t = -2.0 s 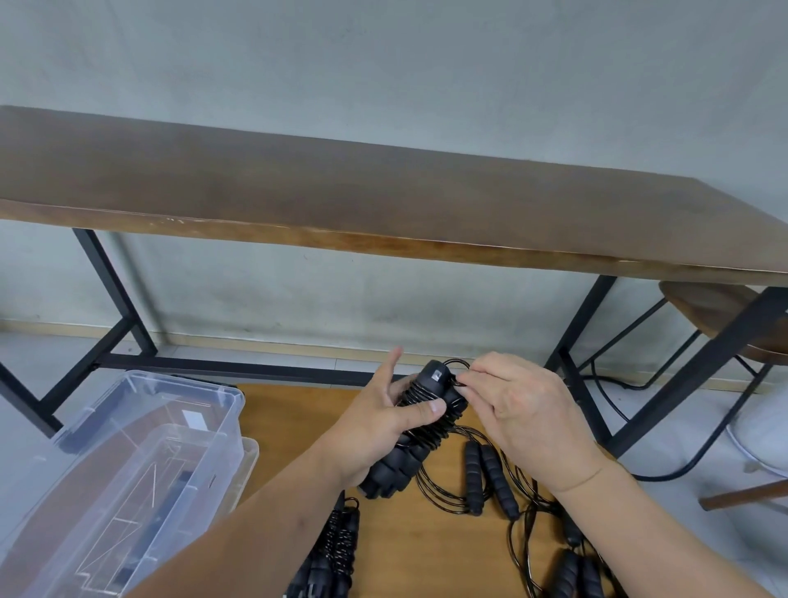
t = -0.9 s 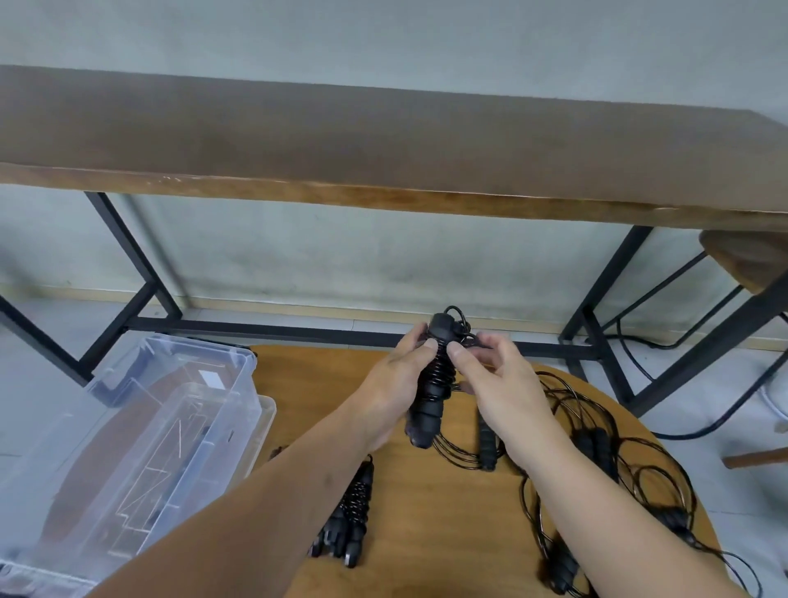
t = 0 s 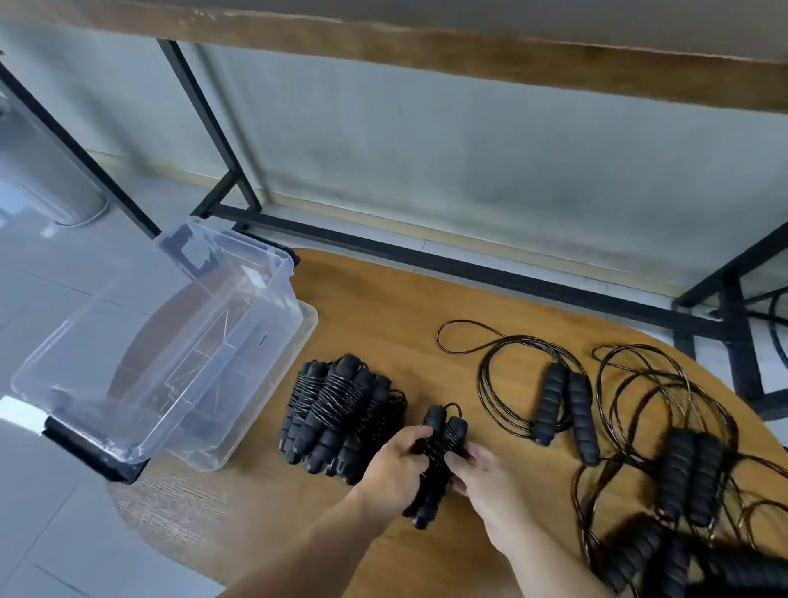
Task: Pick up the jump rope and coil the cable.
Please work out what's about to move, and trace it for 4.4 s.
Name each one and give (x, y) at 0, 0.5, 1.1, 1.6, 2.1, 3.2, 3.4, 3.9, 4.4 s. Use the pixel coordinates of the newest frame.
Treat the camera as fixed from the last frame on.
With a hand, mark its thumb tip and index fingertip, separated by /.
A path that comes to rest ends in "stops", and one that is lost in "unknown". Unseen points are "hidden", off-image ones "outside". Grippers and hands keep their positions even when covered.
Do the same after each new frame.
black jump rope with foam handles: (436, 464) (420, 463) (417, 454) (430, 441) (430, 441) hidden hidden hidden hidden
black jump rope with foam handles: (563, 404) (563, 404) (563, 404) (563, 404) (604, 400) hidden hidden hidden hidden
left hand: (416, 459)/(434, 434) (410, 488)/(413, 440) (403, 485)/(408, 431) (516, 429)/(516, 422) (560, 410)/(543, 401) outside/(718, 89) unknown
right hand: (448, 459)/(444, 449) (426, 446)/(421, 450) (425, 437)/(431, 442) (566, 403)/(564, 401) (575, 416)/(591, 429) outside unknown

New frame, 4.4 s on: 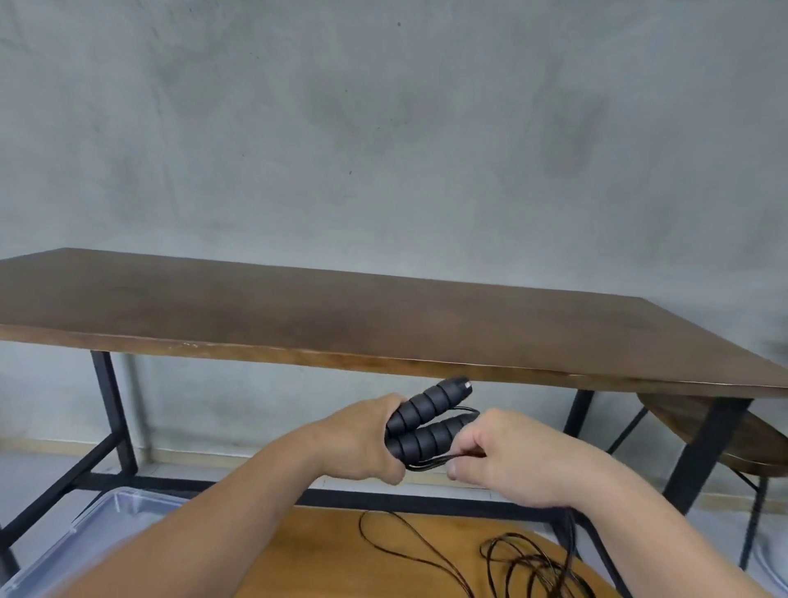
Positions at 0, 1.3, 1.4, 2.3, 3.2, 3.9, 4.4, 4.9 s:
black jump rope with foam handles: (425, 427) (417, 435) (414, 437) (390, 463) (415, 442) (386, 434) (395, 471) (422, 493)
left hand: (404, 474)/(411, 428) (395, 476)/(404, 418) (396, 475)/(397, 433) (363, 479)/(378, 441) (388, 492)/(404, 448) (370, 470)/(385, 413) (369, 470)/(388, 439) (385, 494)/(410, 471)
right hand: (439, 462)/(449, 486) (410, 458)/(407, 464) (405, 463)/(397, 472) (403, 477)/(411, 492) (406, 425)/(404, 426) (394, 483)/(409, 518) (389, 474)/(397, 480) (412, 455)/(430, 449)

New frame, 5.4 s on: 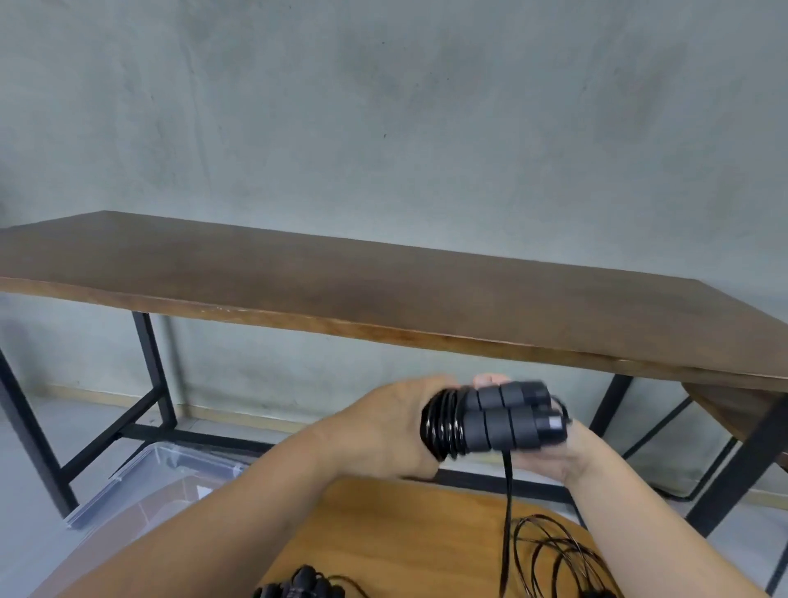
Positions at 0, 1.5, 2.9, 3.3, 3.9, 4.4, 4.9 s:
black jump rope with foam handles: (468, 420) (427, 358) (464, 400) (444, 362) (444, 393) (441, 514) (450, 569)
left hand: (437, 462)/(470, 407) (396, 365)/(419, 320) (434, 451)/(478, 390) (425, 409)/(456, 348) (410, 402)/(439, 357) (407, 516)/(457, 479) (394, 594)/(479, 533)
right hand: (478, 388)/(480, 400) (452, 371)/(462, 404) (461, 366)/(473, 384) (478, 382)/(452, 403) (466, 430)/(471, 459) (451, 518)/(461, 504) (463, 524)/(470, 524)

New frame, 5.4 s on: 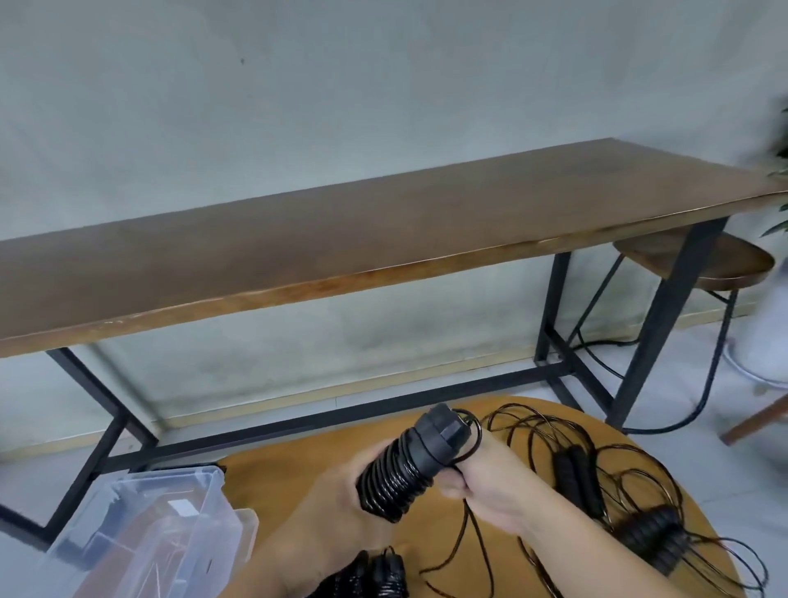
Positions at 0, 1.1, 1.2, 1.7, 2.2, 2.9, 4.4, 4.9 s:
black jump rope with foam handles: (404, 469) (400, 514) (396, 523) (394, 557) (410, 585) (395, 544) (373, 535) (374, 572)
left hand: (379, 520)/(427, 461) (387, 563)/(401, 496) (383, 561)/(393, 494) (364, 589)/(379, 504) outside/(415, 528) outside/(406, 513) (339, 539)/(373, 492) outside/(392, 554)
right hand: (426, 435)/(416, 457) (427, 522)/(429, 561) (425, 538)/(444, 581) (425, 562)/(449, 587) (411, 563)/(419, 551) (403, 493)/(414, 512) (397, 528)/(412, 522) (398, 526)/(398, 518)

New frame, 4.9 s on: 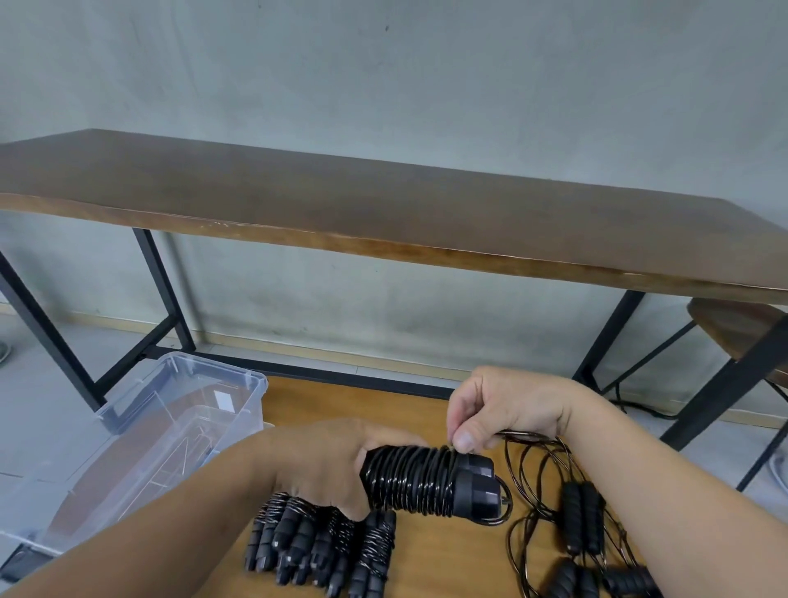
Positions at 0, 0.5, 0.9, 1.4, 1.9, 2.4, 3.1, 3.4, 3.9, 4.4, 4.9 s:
black jump rope with foam handles: (419, 481) (413, 425) (415, 417) (416, 422) (395, 427) (402, 426) (398, 438) (402, 441) (392, 425) (406, 415) (403, 469)
left hand: (365, 499)/(441, 470) (394, 503)/(431, 459) (410, 478)/(434, 411) (457, 430)/(434, 367) (426, 412)/(413, 379) (437, 431)/(420, 384) (434, 435)/(422, 388) (440, 436)/(427, 391) (407, 377)/(420, 401) (430, 380)/(422, 379) (396, 421)/(399, 408)
right hand: (448, 454)/(451, 446) (449, 395)/(434, 401) (445, 395)/(432, 396) (420, 391)/(411, 399) (448, 400)/(438, 386) (450, 379)/(444, 374) (452, 384)/(437, 375) (451, 383)/(441, 384) (439, 422)/(440, 412) (458, 390)/(452, 389) (406, 447)/(415, 433)

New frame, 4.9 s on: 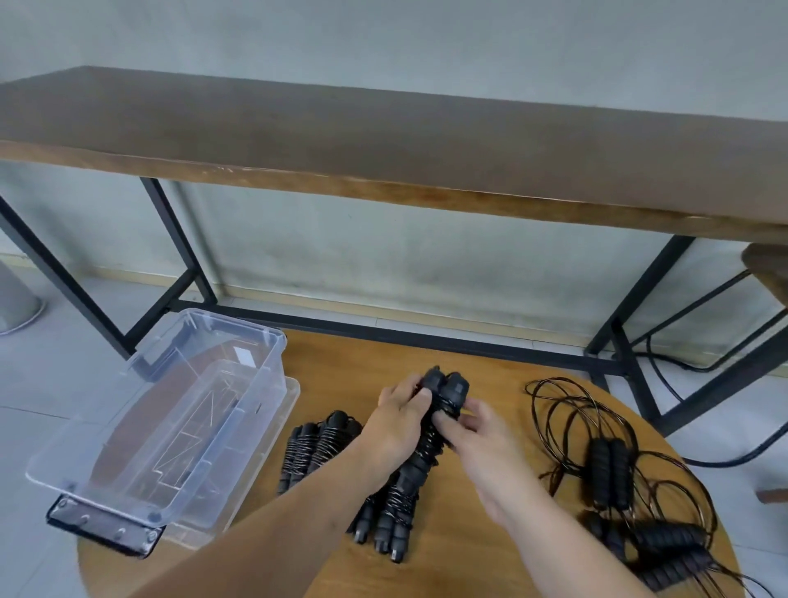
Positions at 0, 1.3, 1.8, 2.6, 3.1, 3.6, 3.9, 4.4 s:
black jump rope with foam handles: (428, 429) (399, 500) (396, 491) stops
black jump rope with foam handles: (671, 551) (671, 551) (671, 551) (696, 539) (683, 543) (759, 503) (764, 426) (626, 285)
left hand: (422, 384)/(425, 370) (386, 473)/(388, 455) (469, 464)/(462, 493) (689, 531)/(675, 517) (667, 534)/(656, 522) (766, 500)/(746, 467) (735, 479)/(768, 404) (610, 358)/(580, 318)
right hand: (434, 411)/(443, 396) (402, 478)/(411, 467) (503, 462)/(489, 480) (697, 564)/(700, 565) (675, 557)/(688, 566) (775, 510)/(766, 511) (759, 425)/(765, 434) (746, 248)/(676, 268)

